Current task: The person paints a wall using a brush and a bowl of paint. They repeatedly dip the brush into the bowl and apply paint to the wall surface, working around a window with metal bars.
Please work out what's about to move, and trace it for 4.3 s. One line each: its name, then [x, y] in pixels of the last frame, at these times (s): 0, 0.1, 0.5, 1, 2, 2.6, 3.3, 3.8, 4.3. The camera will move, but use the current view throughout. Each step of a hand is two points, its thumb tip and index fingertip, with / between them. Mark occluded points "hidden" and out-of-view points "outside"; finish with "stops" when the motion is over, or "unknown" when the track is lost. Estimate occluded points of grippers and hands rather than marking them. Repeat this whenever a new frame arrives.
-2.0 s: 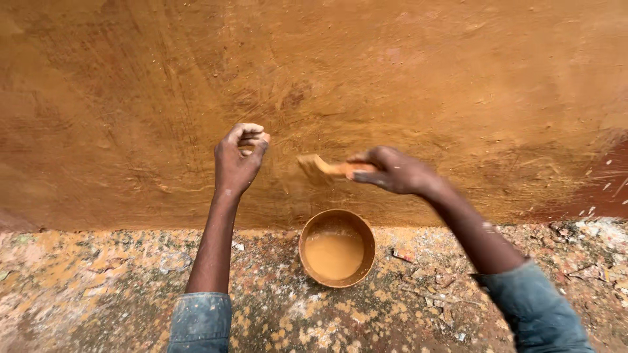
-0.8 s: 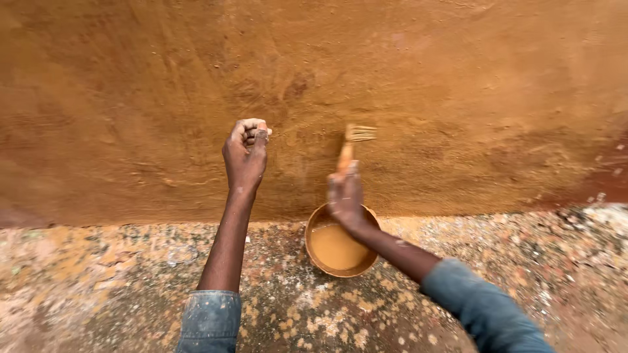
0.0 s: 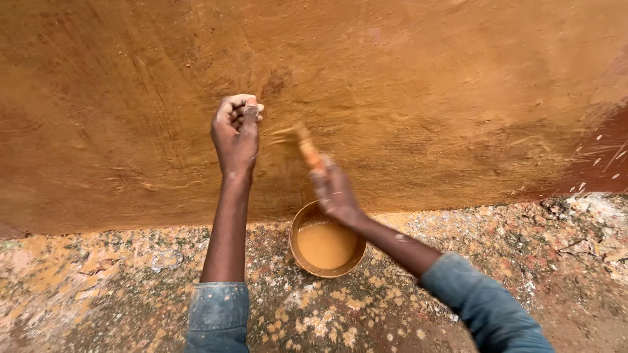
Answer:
paint brush with orange handle: [307, 147] [349, 143] [401, 177] [279, 199] [305, 169] [406, 148] [284, 185] [414, 137] [384, 140]
left hand: [251, 102]/[253, 102] [256, 103]/[258, 104] [259, 117]/[260, 115] [261, 120]/[262, 121] [265, 128]/[267, 130] [271, 129]/[273, 131] [260, 128]/[260, 131] [270, 130]/[270, 132] [278, 128]/[276, 130]
right hand: [318, 164]/[312, 172] [356, 168]/[355, 162] [406, 188]/[399, 190] [296, 209]/[297, 213] [315, 183]/[311, 182] [408, 164]/[408, 169] [305, 188]/[295, 198] [408, 158]/[410, 156] [379, 158]/[373, 158]

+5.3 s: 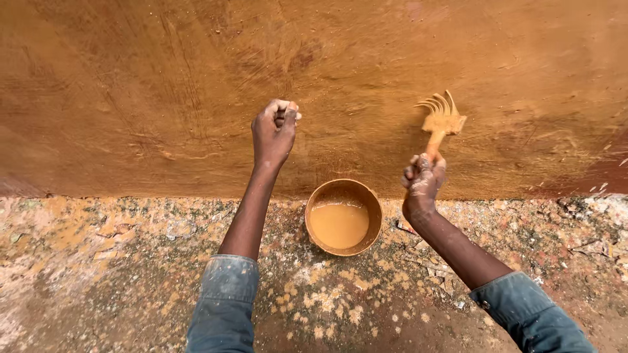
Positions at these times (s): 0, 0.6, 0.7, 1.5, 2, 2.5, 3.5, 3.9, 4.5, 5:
paint brush with orange handle: [439, 133] [306, 156] [307, 158] [390, 140] [306, 187] [359, 214] [344, 165] [334, 156] [430, 180] [334, 146]
left hand: [293, 106]/[295, 112] [264, 101]/[268, 106] [263, 101]/[266, 106] [309, 131]/[310, 130] [291, 133]/[293, 134] [300, 169]/[298, 170] [290, 155]/[290, 155] [275, 142]/[273, 148] [292, 152]/[297, 148] [279, 142]/[270, 120]
right hand: [423, 154]/[424, 152] [325, 172]/[317, 166] [328, 171]/[321, 170] [392, 158]/[379, 154] [317, 193]/[314, 193] [366, 212]/[372, 221] [369, 164]/[370, 173] [356, 170]/[350, 155] [428, 186]/[440, 192] [351, 168]/[356, 160]

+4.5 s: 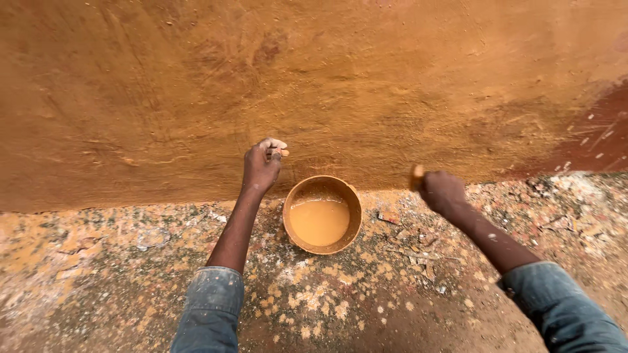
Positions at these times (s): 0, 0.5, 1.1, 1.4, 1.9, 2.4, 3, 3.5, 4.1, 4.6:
paint brush with orange handle: [419, 176] [321, 145] [365, 165] [311, 171] [343, 156] [405, 175] [319, 215] [338, 223] [362, 221] [351, 234]
left hand: [278, 152]/[283, 147] [264, 141]/[253, 119] [296, 155]/[275, 118] [269, 151]/[238, 121] [267, 142]/[234, 110] [285, 160]/[275, 140] [272, 165]/[260, 149] [287, 167]/[280, 152] [302, 178]/[296, 171] [313, 179]/[298, 166]
right hand: [417, 182]/[429, 188] [340, 168]/[344, 159] [377, 178]/[384, 178] [334, 183]/[326, 169] [357, 169]/[356, 162] [417, 173]/[415, 172] [329, 221]/[333, 220] [356, 218]/[349, 223] [396, 215]/[402, 228] [375, 233]/[393, 245]

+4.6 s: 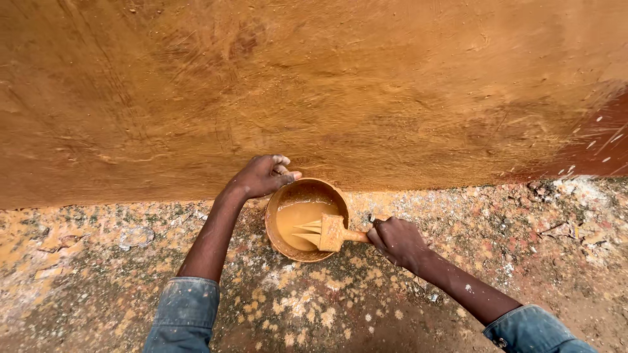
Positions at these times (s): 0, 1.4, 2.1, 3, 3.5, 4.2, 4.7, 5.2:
paint brush with orange handle: [341, 233] [255, 119] [276, 111] [418, 27] [332, 70] outside [280, 111] [270, 74]
left hand: [298, 177]/[285, 163] [146, 84]/[133, 86] [337, 57]/[303, 7] [287, 44]/outside [242, 38]/[170, 2] [243, 69]/[210, 30] [194, 78]/[181, 65] [172, 77]/[159, 63]
right hand: [364, 233]/[383, 245] [256, 137]/[259, 154] [316, 132]/[322, 149] [422, 54]/[408, 73] [344, 85]/[339, 105] [422, 22]/[400, 48] [276, 131]/[275, 139] [280, 102]/[275, 112]

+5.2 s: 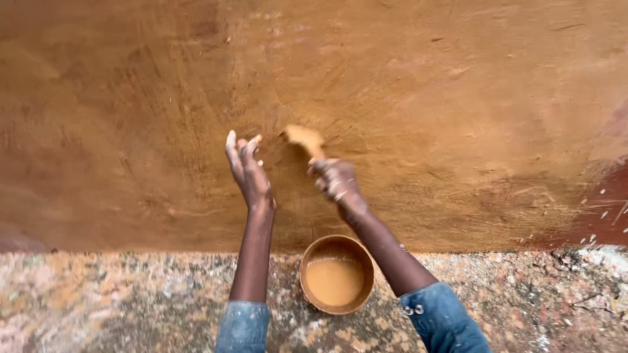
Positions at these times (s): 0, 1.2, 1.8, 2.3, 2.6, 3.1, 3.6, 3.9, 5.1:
paint brush with orange handle: [310, 144] [311, 159] [330, 184] [310, 181] [344, 135] [364, 134] [364, 130] [312, 199] [316, 211]
left hand: [242, 144]/[230, 135] [256, 147]/[247, 137] [238, 149]/[258, 137] [252, 152]/[239, 137] [300, 168]/[274, 143] [309, 164]/[292, 135] [299, 150]/[270, 119] [294, 148]/[251, 112] [278, 156]/[249, 138]
right hand: [316, 164]/[312, 172] [318, 177]/[310, 182] [324, 200]/[324, 204] [314, 193]/[316, 204] [350, 164]/[349, 173] [362, 162]/[367, 173] [352, 162]/[353, 170] [315, 218]/[315, 227] [318, 221]/[315, 232]

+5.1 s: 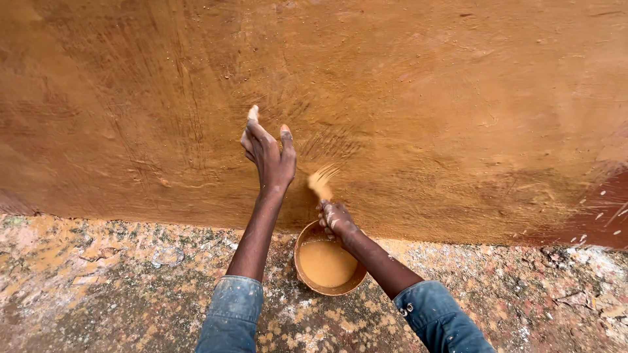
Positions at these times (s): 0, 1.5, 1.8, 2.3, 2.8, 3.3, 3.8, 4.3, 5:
paint brush with orange handle: [322, 189] [327, 255] [343, 188] [462, 194] [423, 195] [329, 190] [484, 217] [376, 182] [391, 163]
left hand: [287, 130]/[256, 108] [306, 187]/[300, 164] [307, 157]/[309, 138] [312, 148]/[313, 133] [320, 153]/[315, 140] [293, 140]/[292, 133] [317, 144]/[321, 139] [286, 146]/[286, 141] [284, 159]/[287, 158]
right hand: [324, 200]/[320, 211] [342, 257]/[344, 254] [360, 196]/[354, 181] [469, 214]/[476, 215] [424, 203]/[428, 210] [342, 208]/[349, 209] [480, 228]/[484, 233] [385, 200]/[388, 194] [401, 185]/[409, 183]

